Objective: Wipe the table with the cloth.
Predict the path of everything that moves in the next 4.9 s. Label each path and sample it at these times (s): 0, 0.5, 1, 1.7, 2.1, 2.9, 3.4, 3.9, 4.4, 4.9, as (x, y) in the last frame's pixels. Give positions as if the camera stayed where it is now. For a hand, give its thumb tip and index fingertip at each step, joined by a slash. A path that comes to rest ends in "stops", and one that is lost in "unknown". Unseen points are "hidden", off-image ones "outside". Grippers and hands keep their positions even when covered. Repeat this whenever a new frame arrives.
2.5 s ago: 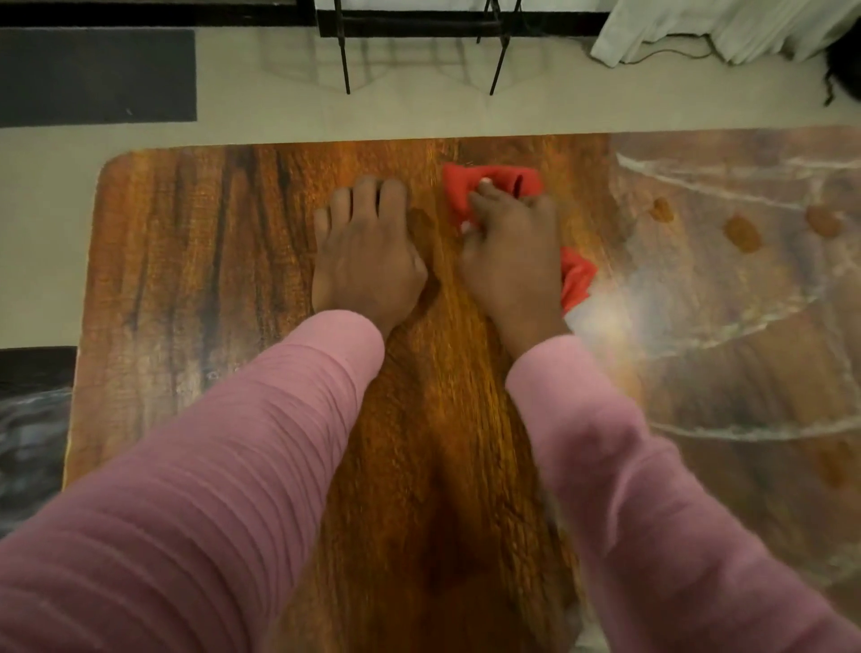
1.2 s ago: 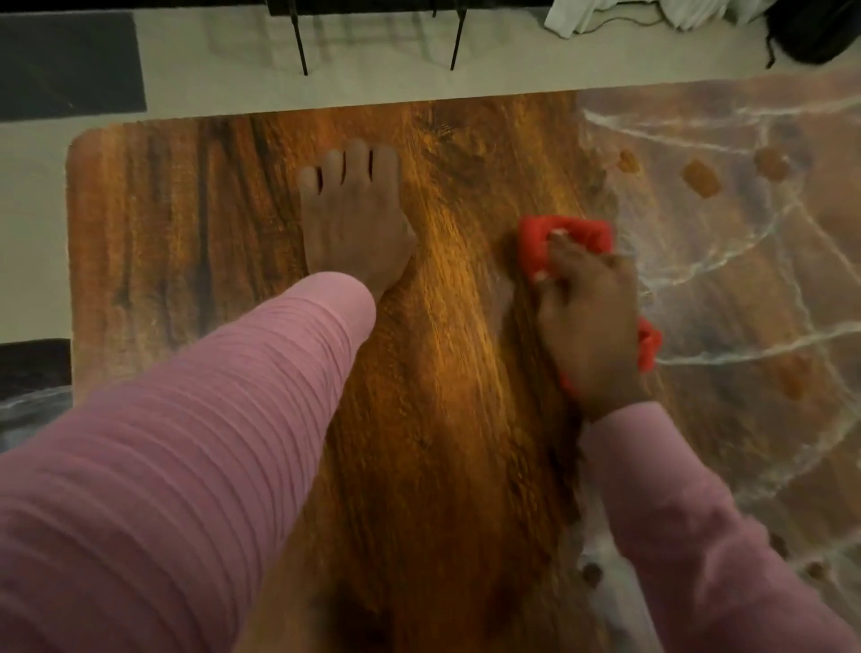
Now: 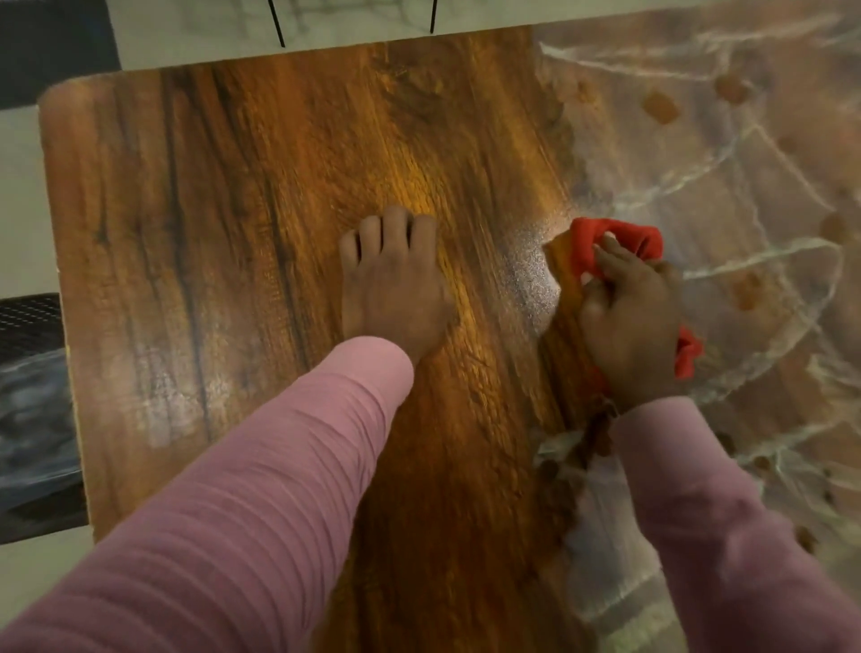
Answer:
red cloth: (630, 283) (634, 322) (612, 371) (635, 406) (678, 428) (593, 638) outside (619, 650) (553, 639) outside
left hand: (421, 263)/(420, 241) (420, 262)/(417, 242) (416, 262)/(415, 235) (467, 390)/(468, 354) (496, 460)/(510, 417) (513, 477)/(521, 425) (496, 469)/(514, 419) (474, 467)/(501, 418) (463, 471)/(489, 418) (558, 521)/(571, 487)
right hand: (595, 275)/(599, 241) (598, 326)/(598, 289) (574, 377)/(573, 338) (594, 412)/(593, 369) (642, 438)/(642, 397) outside/(535, 598) outside/(523, 636) outside/(568, 605) outside/(483, 609) outside/(635, 643)

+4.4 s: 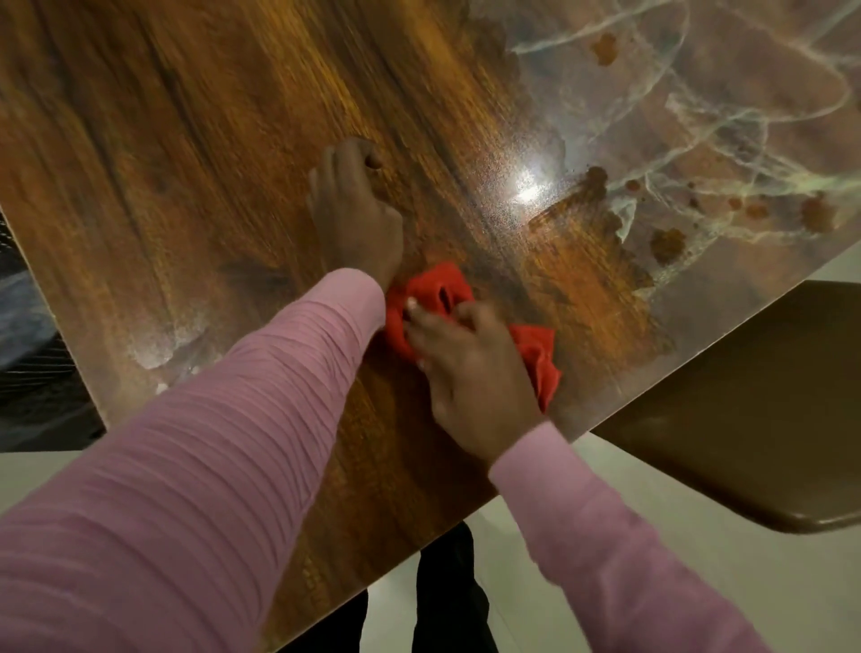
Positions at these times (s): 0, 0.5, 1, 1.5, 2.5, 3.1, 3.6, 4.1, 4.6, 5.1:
red cloth: (464, 330) (574, 364) (632, 347) (713, 309) (671, 296) (669, 280) (631, 259) (627, 239) (609, 222) (580, 192)
left hand: (362, 212)/(373, 162) (452, 239)/(458, 212) (492, 237)/(502, 211) (494, 241)/(508, 218) (503, 209)/(505, 195) (517, 195)/(515, 181) (520, 193)/(513, 178) (504, 188)/(503, 162) (502, 183)/(489, 169) (502, 176)/(489, 161)
right hand: (431, 354)/(406, 325) (529, 370)/(535, 326) (631, 322)/(663, 309) (716, 293)/(738, 293) (661, 276)/(687, 259) (655, 260)/(678, 236) (613, 271)/(598, 237) (608, 260)/(590, 231) (586, 240)/(563, 219) (556, 216)/(539, 189)

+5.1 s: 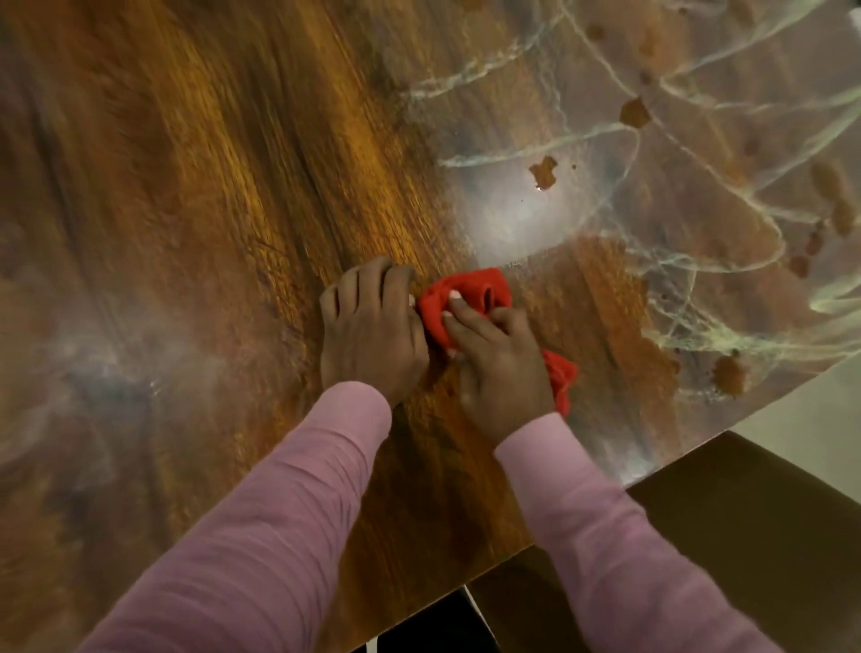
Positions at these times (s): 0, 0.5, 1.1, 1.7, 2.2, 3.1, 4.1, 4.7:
red cloth: (487, 331) (490, 298) (473, 267) (550, 214) (494, 196) (462, 152) (437, 125) (418, 98)
left hand: (406, 305)/(400, 281) (408, 311)/(407, 285) (401, 305)/(403, 292) (352, 155)/(347, 140) (347, 166)/(343, 141) (355, 164)/(351, 145) (318, 36)/(309, 29) (317, 40)/(310, 20)
right hand: (459, 351)/(448, 319) (465, 311)/(455, 275) (453, 278)/(440, 248) (528, 209)/(523, 173) (474, 205)/(461, 174) (434, 154)/(427, 126) (412, 128)/(401, 103) (391, 96)/(377, 72)

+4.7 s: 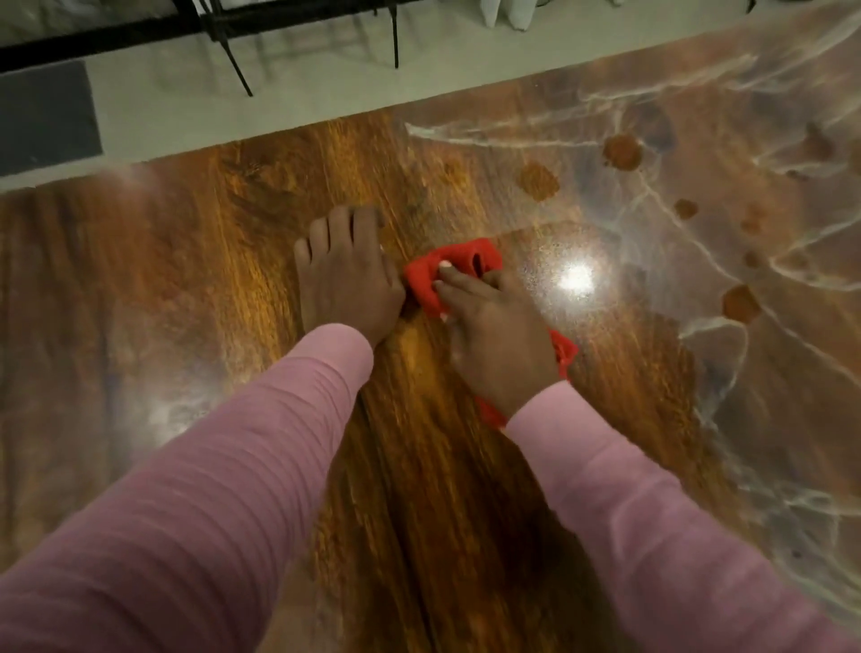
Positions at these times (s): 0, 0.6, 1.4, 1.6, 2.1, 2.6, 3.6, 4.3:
red cloth: (482, 307) (515, 244) (533, 202) (434, 223) (408, 192) (415, 140) (497, 145) (578, 246)
left hand: (376, 254)/(371, 227) (365, 257)/(360, 230) (347, 194)/(337, 168) (347, 197)/(339, 169) (339, 192)/(332, 173) (341, 196)/(335, 173) (338, 198)/(334, 174) (425, 301)/(421, 269)
right hand: (452, 308)/(438, 278) (493, 233)/(486, 208) (503, 190)/(499, 178) (402, 220)/(392, 206) (376, 185)/(365, 172) (379, 130)/(378, 113) (458, 138)/(452, 116) (545, 237)/(535, 212)

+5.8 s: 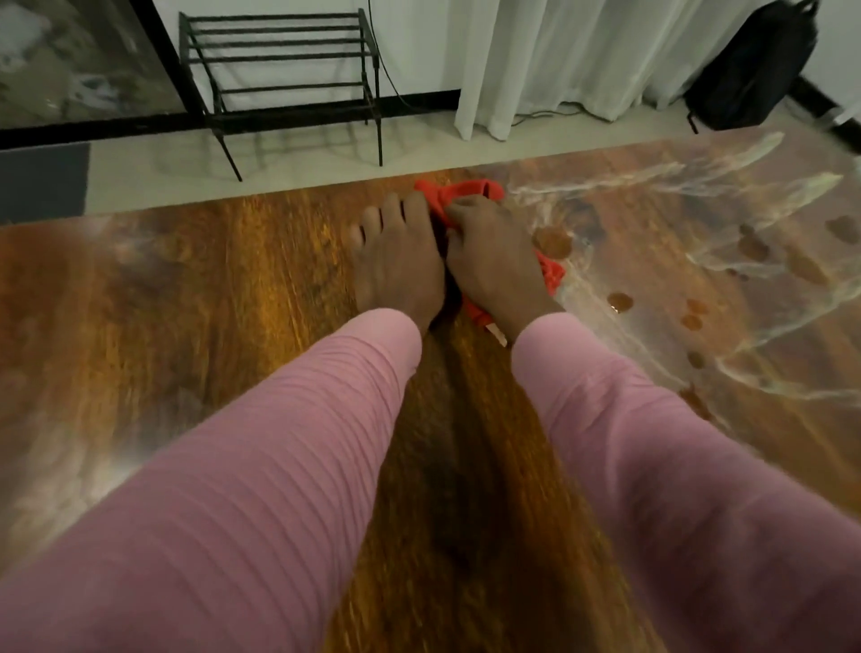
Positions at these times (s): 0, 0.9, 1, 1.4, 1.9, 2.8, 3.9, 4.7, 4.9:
red cloth: (482, 240) (521, 199) (497, 218) (576, 220) (616, 262) (715, 338) (772, 447) outside (791, 632)
left hand: (430, 233)/(417, 210) (427, 244)/(421, 222) (424, 245)/(421, 226) (421, 248)/(417, 228) (424, 246)/(422, 227) (525, 374)/(525, 352) (535, 372)/(524, 342) (534, 369)/(533, 340) (545, 414)/(542, 381)
right hand: (457, 224)/(443, 230) (496, 188)/(483, 177) (475, 210)/(457, 191) (549, 213)/(532, 214) (589, 256)/(577, 260) (692, 332)/(671, 314) (736, 441)/(714, 402) outside/(639, 613) (746, 627)/(726, 575)

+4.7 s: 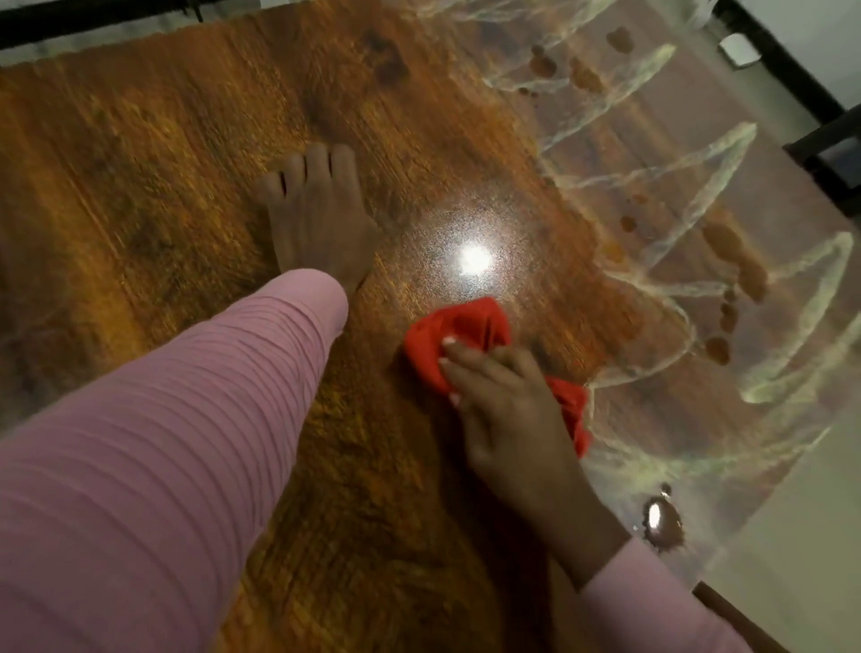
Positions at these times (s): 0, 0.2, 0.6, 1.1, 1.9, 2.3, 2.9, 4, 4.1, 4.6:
red cloth: (487, 370) (550, 342) (536, 417) (557, 456) (570, 554) (618, 622) (631, 599) (732, 414) (765, 367) (737, 343)
left hand: (341, 199)/(337, 174) (357, 236)/(348, 207) (427, 356)/(430, 327) (437, 354)/(427, 332) (434, 352)/(421, 327) (430, 351)/(421, 327) (434, 357)/(430, 326) (572, 349)/(545, 331) stops
right hand: (462, 390)/(444, 360) (523, 350)/(510, 321) (506, 444)/(485, 416) (532, 486)/(513, 447) (570, 623)/(536, 564) (584, 592)/(604, 538) (621, 560)/(645, 524) (729, 442)/(701, 410) (756, 384)/(731, 354) (719, 358)/(698, 329)

